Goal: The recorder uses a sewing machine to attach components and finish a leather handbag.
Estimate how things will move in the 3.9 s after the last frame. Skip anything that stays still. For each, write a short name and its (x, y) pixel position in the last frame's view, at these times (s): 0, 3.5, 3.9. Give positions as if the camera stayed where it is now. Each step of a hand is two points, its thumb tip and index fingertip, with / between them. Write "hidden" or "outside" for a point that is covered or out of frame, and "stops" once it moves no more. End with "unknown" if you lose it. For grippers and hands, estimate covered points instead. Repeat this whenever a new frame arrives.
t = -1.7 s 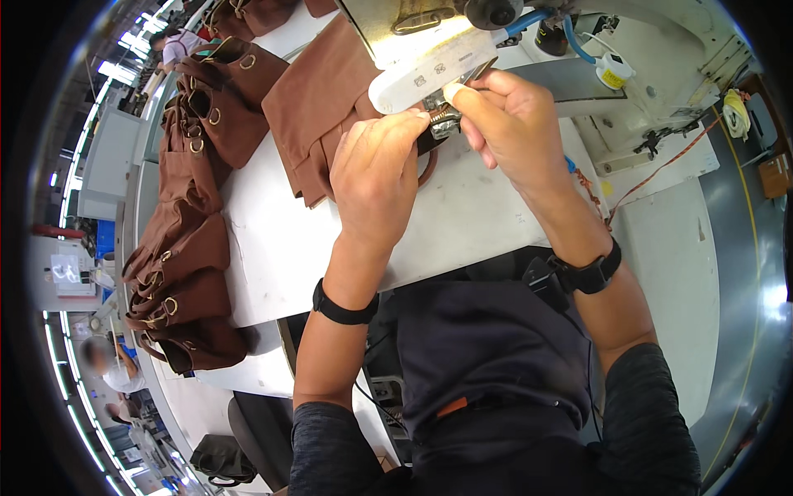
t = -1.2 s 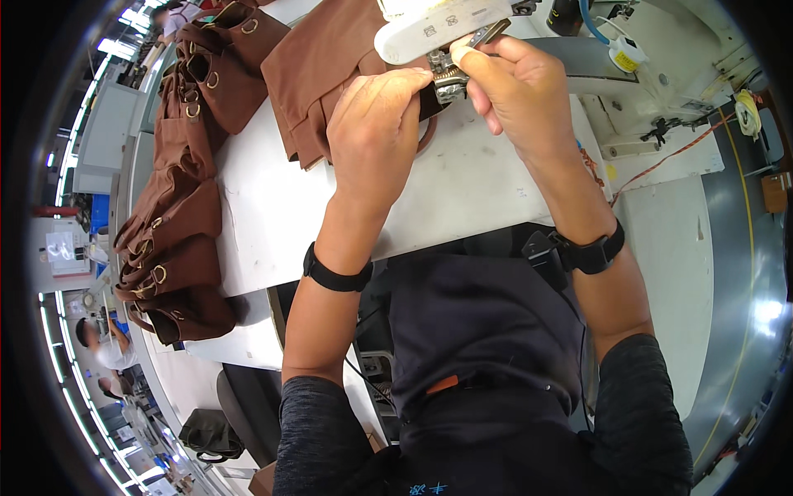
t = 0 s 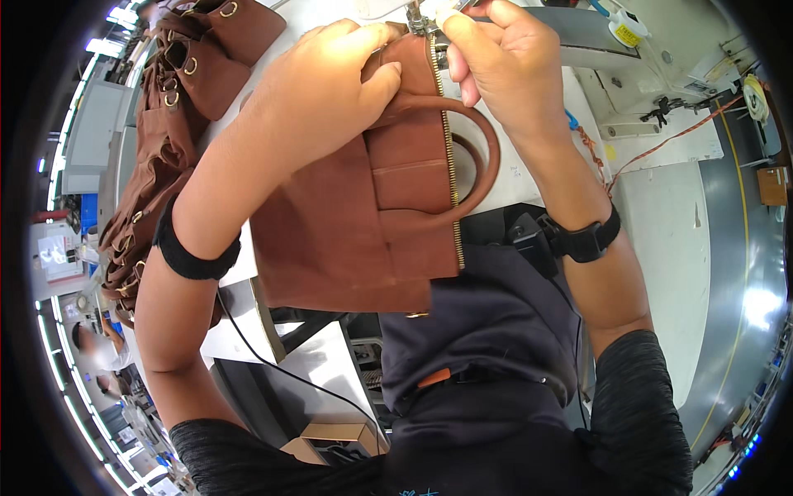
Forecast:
left hand: (386, 64)/(376, 44) (398, 47)/(409, 37) (393, 47)/(409, 46)

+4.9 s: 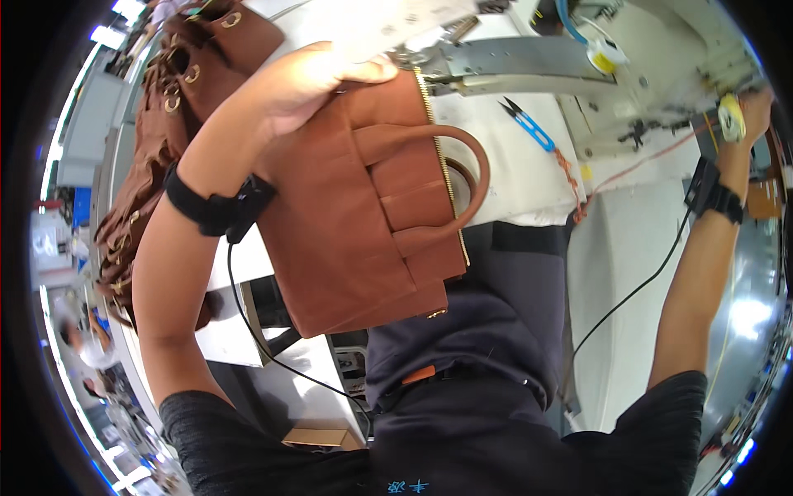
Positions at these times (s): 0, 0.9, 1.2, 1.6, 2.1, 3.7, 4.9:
brown leather handbag with gold zipper: (359, 205) (355, 232) (354, 230) (353, 230) (359, 223) (339, 217) (323, 199)
left hand: (378, 67)/(393, 67) (366, 101)/(365, 96) (366, 98)/(370, 92) (364, 100)/(368, 86) (376, 98)/(380, 84) (404, 272)/(401, 254) (368, 244)/(367, 225)

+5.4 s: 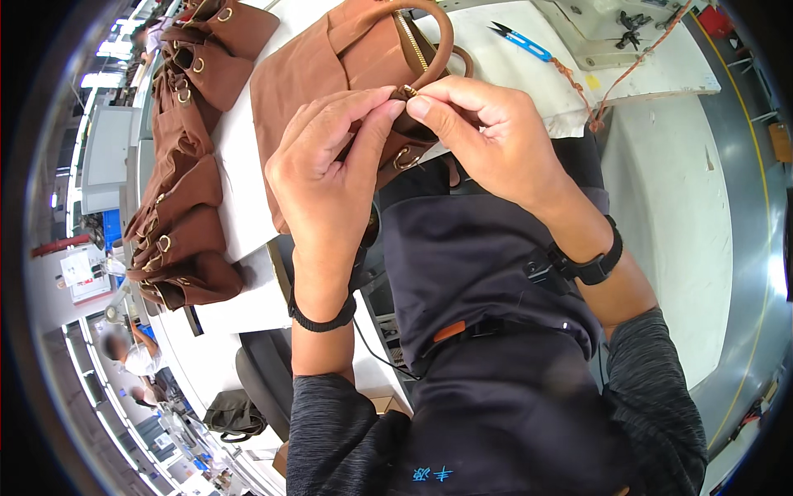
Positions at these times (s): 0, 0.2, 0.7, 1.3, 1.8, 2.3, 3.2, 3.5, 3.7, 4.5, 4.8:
brown leather handbag with gold zipper: (335, 72) (338, 67) (352, 89) (359, 114) (350, 123) (350, 124) (365, 177) (367, 126) (365, 122) (351, 65) (346, 53)
left hand: (386, 112)/(381, 93) (389, 113)/(385, 95) (420, 140)/(423, 125) (440, 169)/(448, 152) (424, 168)/(433, 157) (428, 165)/(430, 159) (462, 99)/(474, 46) (286, 129)/(254, 142) (306, 103)/(277, 106) (423, 114)/(403, 53) (415, 89)/(393, 33)
right hand: (414, 109)/(413, 113) (417, 117)/(414, 117) (449, 140)/(446, 130) (459, 136)/(448, 163) (459, 138)/(450, 167) (452, 139)/(449, 171) (447, 139)/(452, 166) (438, 145)/(437, 168) (444, 139)/(443, 163) (452, 143)/(457, 181) (443, 121)/(443, 157)

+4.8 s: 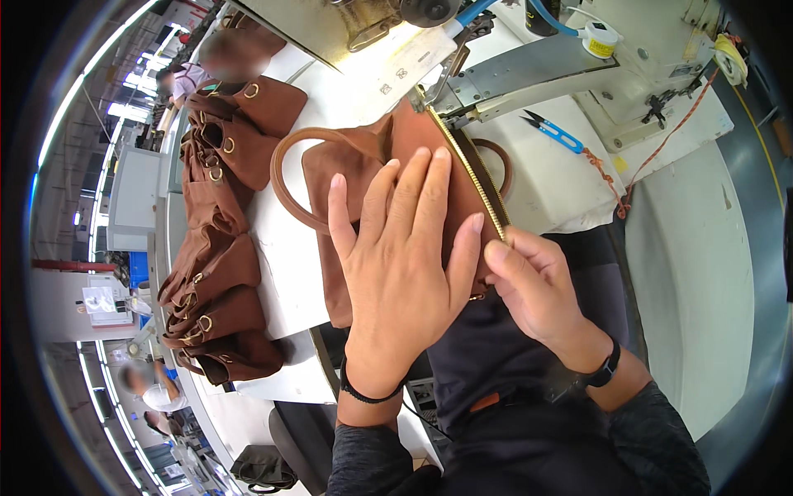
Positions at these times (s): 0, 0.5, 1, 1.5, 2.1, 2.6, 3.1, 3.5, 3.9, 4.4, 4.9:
brown leather handbag with gold zipper: (394, 174) (380, 163) (370, 162) (366, 152) (369, 140) (361, 159) (353, 168) (339, 155) (348, 149) (342, 158) (344, 148)
left hand: (466, 219)/(441, 156) (452, 181)/(428, 129) (452, 173)/(428, 124) (443, 176)/(423, 132) (420, 179)/(414, 134) (437, 177)/(419, 132) (438, 174)/(432, 147) (416, 146)/(416, 131) (428, 171)/(421, 137) (412, 158)/(416, 152) (421, 161)/(425, 152)
right hand: (490, 244)/(489, 276) (477, 210)/(475, 243) (472, 193)/(466, 218) (460, 198)/(450, 222) (437, 212)/(429, 232) (463, 203)/(448, 212) (457, 178)/(455, 204) (440, 147)/(438, 172) (440, 134)/(440, 161) (427, 128)/(433, 160) (441, 136)/(441, 164)

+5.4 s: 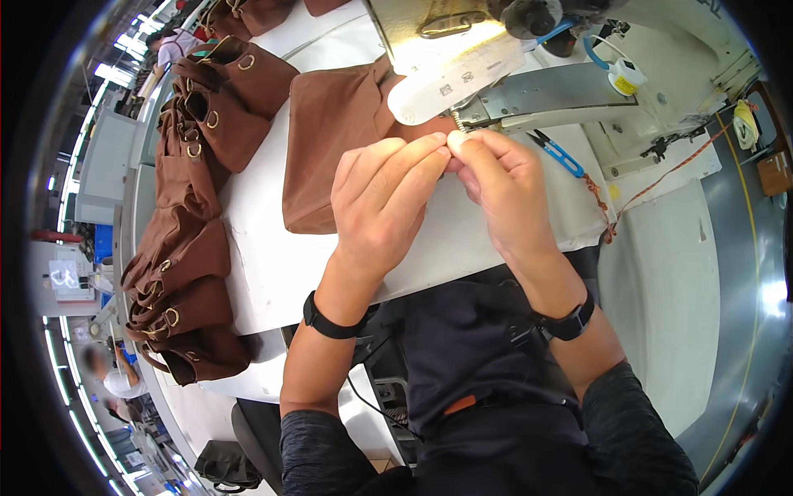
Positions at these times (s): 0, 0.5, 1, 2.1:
left hand: (428, 168)/(440, 152) (419, 144)/(433, 129) (426, 134)/(432, 124) (427, 121)/(429, 113)
right hand: (457, 138)/(448, 164) (457, 127)/(440, 152) (453, 130)/(434, 148) (480, 90)/(470, 89)

